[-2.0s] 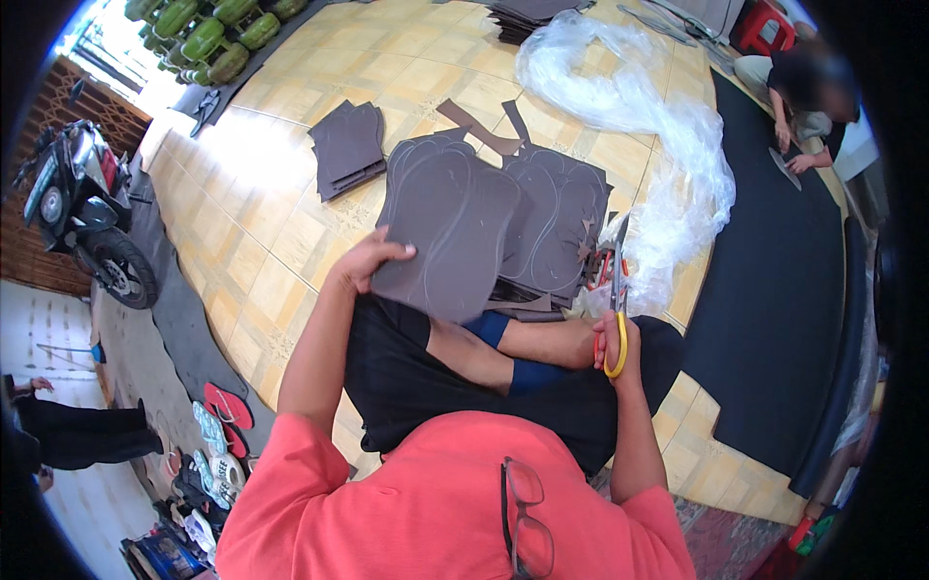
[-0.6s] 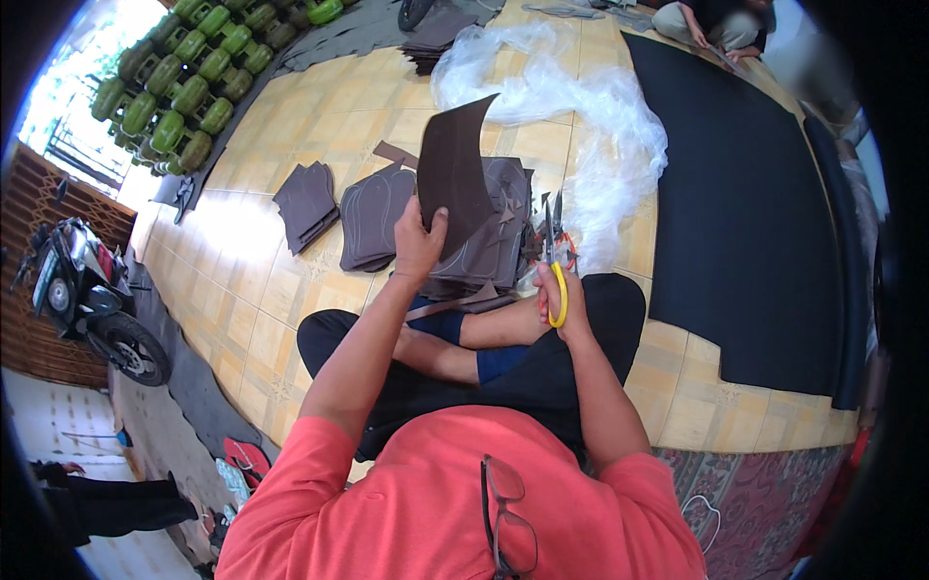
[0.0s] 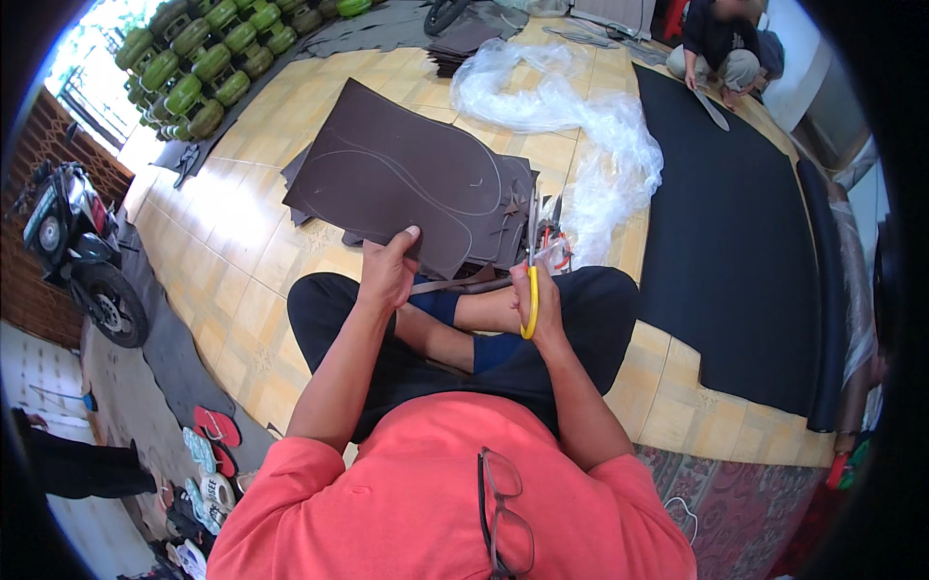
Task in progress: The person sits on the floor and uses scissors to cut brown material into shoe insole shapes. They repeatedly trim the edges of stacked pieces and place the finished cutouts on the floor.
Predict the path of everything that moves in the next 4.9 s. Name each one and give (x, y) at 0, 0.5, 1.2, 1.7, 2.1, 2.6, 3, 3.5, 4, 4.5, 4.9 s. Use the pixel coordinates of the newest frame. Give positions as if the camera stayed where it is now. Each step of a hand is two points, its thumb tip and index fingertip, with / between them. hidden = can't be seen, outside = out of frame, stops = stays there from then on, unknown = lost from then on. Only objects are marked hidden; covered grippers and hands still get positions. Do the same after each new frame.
yellow and red handled scissors: (530, 268) (518, 265) (512, 261) (526, 258) (521, 239) (533, 254) (535, 230) (507, 245) (498, 245) stops
brown sheet with insole outlines: (399, 177) (389, 182) (393, 181) (419, 202) (440, 257) (413, 256) (424, 269) (389, 197) (388, 198) (388, 194) (393, 202)
left hand: (415, 230)/(402, 204) (403, 236)/(392, 210) (400, 233)/(394, 210) (397, 243)/(401, 220) (396, 272)/(412, 251) (367, 257)/(383, 244) (375, 232)/(402, 233) (403, 227)/(399, 211) (396, 232)/(392, 214) (391, 226)/(388, 209) (399, 234)/(394, 217)
right hand: (514, 269)/(519, 276) (502, 265)/(509, 269) (496, 263)/(511, 281) (512, 260)/(515, 276) (504, 241)/(514, 244) (523, 263)/(543, 271) (508, 240)/(511, 235) (492, 245)/(493, 250) (482, 247)/(492, 244) (487, 247)/(491, 260) (479, 250)/(483, 256)

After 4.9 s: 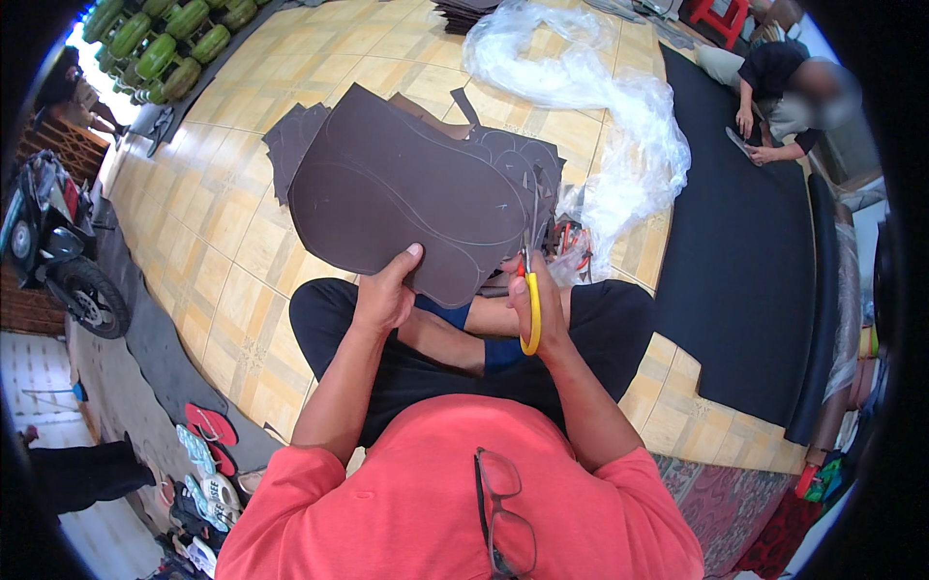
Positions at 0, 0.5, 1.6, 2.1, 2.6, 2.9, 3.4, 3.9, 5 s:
yellow and red handled scissors: (528, 273) (529, 267) (556, 262) (574, 269) (559, 254) (517, 228) (494, 234) (438, 239) (574, 233)
orange handled scissors: hidden hidden hidden hidden hidden (146, 223) (146, 223) (296, 231) (298, 233)
brown sheet with insole outlines: (404, 196) (397, 191) (446, 275) (409, 220) (389, 172) stops
left hand: (416, 249)/(408, 221) (409, 246)/(403, 218) (408, 295)/(417, 262) (381, 240)/(388, 215) (345, 260)/(336, 248) (330, 261)/(323, 252) (312, 280)/(326, 286) (337, 247)/(324, 265) (289, 220)/(298, 210)
right hand: (514, 276)/(513, 274) (518, 273)/(521, 281) (538, 272)/(550, 265) (568, 269)/(558, 293) (548, 259)/(553, 279) (508, 238)/(531, 238) (489, 249)/(506, 244) (429, 250)/(443, 244) (571, 225)/(579, 226)

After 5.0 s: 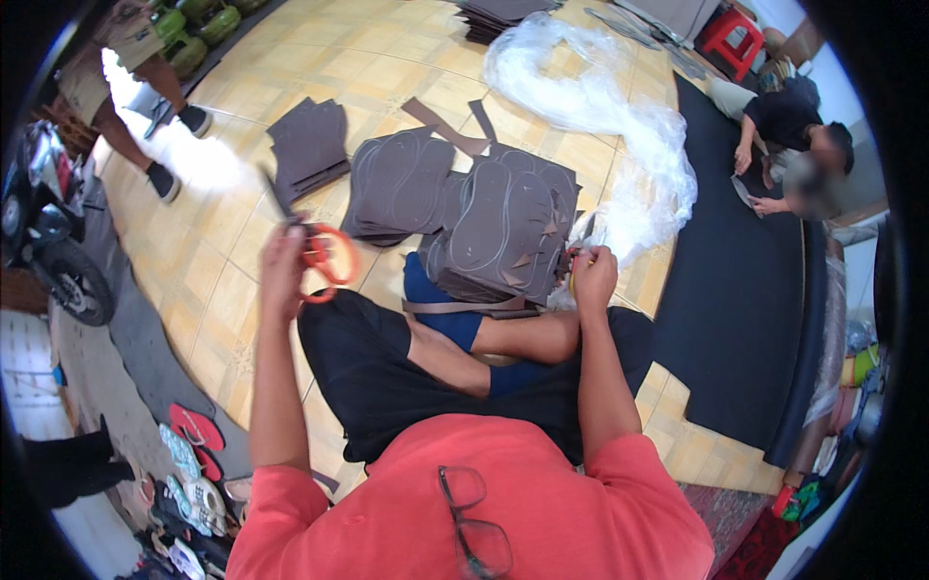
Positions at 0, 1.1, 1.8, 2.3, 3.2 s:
orange handled scissors: (308, 244) (554, 30) outside outside (581, 257)
left hand: (298, 228)/(306, 216) (307, 391)/(283, 372) (317, 387)/(294, 370) (304, 395)/(285, 376) (405, 248)/(394, 231)
right hand: (581, 251)/(588, 252) (441, 112)/(442, 22) unknown

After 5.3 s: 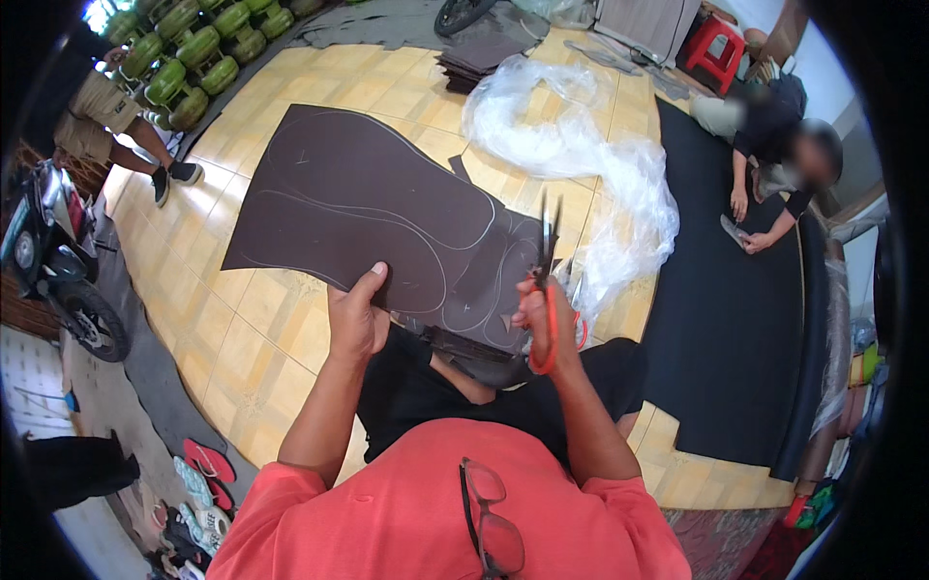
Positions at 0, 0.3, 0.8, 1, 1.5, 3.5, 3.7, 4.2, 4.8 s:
orange handled scissors: (544, 284) (525, 286) (530, 290) (542, 300) (538, 309) (537, 315) (542, 309) (541, 308) (535, 323)
brown sheet with insole outlines: (363, 210) (380, 214) (391, 217) (412, 228) (443, 302) (428, 233) (434, 235) (432, 227) (417, 215)
left hand: (379, 265)/(364, 234) (401, 273)/(387, 241) (404, 269)/(396, 242) (391, 270)/(389, 245) (396, 316)/(405, 294) (439, 303)/(434, 277) (445, 302)/(442, 275) (431, 290)/(432, 266) (403, 264)/(400, 243)
right hand: (542, 283)/(534, 287) (505, 293)/(512, 289) (520, 299)/(515, 314) (530, 304)/(521, 321) (522, 317)/(538, 316) (519, 318)/(531, 316) (528, 311)/(525, 318) (537, 308)/(516, 313) (533, 325)/(526, 343)

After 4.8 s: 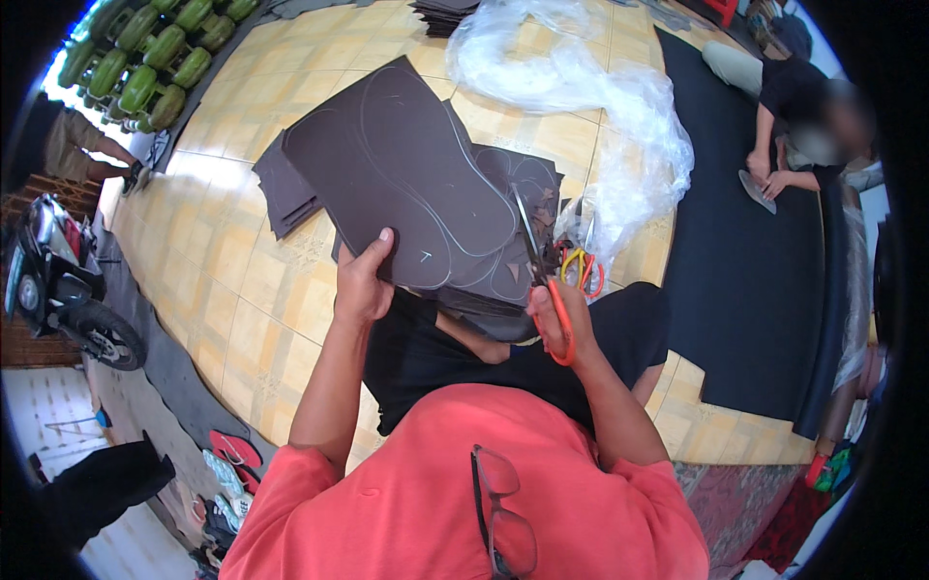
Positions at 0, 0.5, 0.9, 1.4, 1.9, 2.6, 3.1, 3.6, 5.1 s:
orange handled scissors: (544, 283) (558, 264) (563, 270) (597, 290) (590, 284) (599, 279) (567, 276) (563, 275) (550, 289)
brown sheet with insole outlines: (399, 174) (512, 259) (483, 265) (405, 221) (387, 210) stops
brown sheet with insole outlines: (508, 203) (508, 203) (508, 203) (508, 203) (496, 220) (518, 217) (429, 170) (431, 180) (461, 208)
left hand: (389, 231)/(385, 207) (403, 286)/(411, 259) (403, 292)/(415, 263) (376, 244)/(380, 223) (467, 269)/(446, 246) (474, 226)/(463, 221) (450, 257)/(444, 230) (446, 264)/(445, 237) (436, 276)/(439, 249)
right hand: (542, 287)/(537, 305) (542, 268)/(545, 270) (551, 278)/(559, 289) (596, 289)/(580, 314) (586, 280)/(573, 305) (589, 277)/(577, 300) (551, 280)/(554, 284) (544, 277)/(552, 281) (535, 296)/(533, 301)

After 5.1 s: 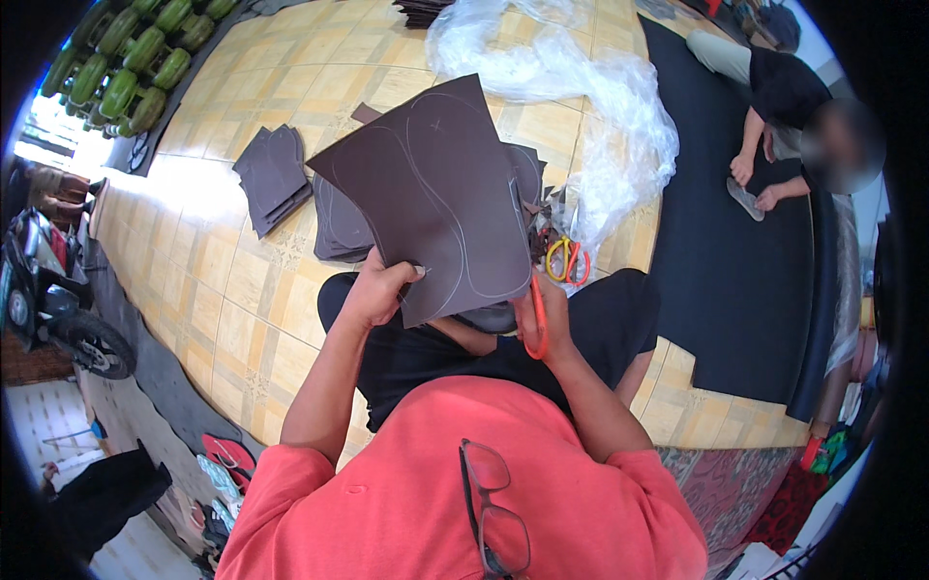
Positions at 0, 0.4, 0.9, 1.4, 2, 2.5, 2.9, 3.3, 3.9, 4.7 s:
orange handled scissors: (533, 278) (542, 276) (548, 266) (547, 275) (549, 281) (580, 249) (536, 254) (525, 258) stops
brown sheet with insole outlines: (438, 200) (459, 221) (455, 263) (437, 270) (436, 292) (442, 264) (399, 192) (395, 197) (394, 195) (380, 193)
left hand: (416, 270)/(419, 242) (431, 279)/(435, 253) (410, 291)/(415, 264) (392, 290)/(397, 269) (387, 302)/(391, 284) (368, 250)/(402, 251) (421, 251)/(413, 223) (410, 260)/(402, 232) (403, 253)/(398, 225) (390, 245)/(380, 218)
right hand: (518, 287)/(517, 291) (526, 278)/(523, 286) (530, 271)/(541, 272) (532, 283)/(550, 298) (536, 293)/(549, 300) (546, 257)/(536, 244) (511, 264)/(508, 267) (504, 264)/(513, 258) (517, 262)/(504, 276) (508, 269)/(515, 284)

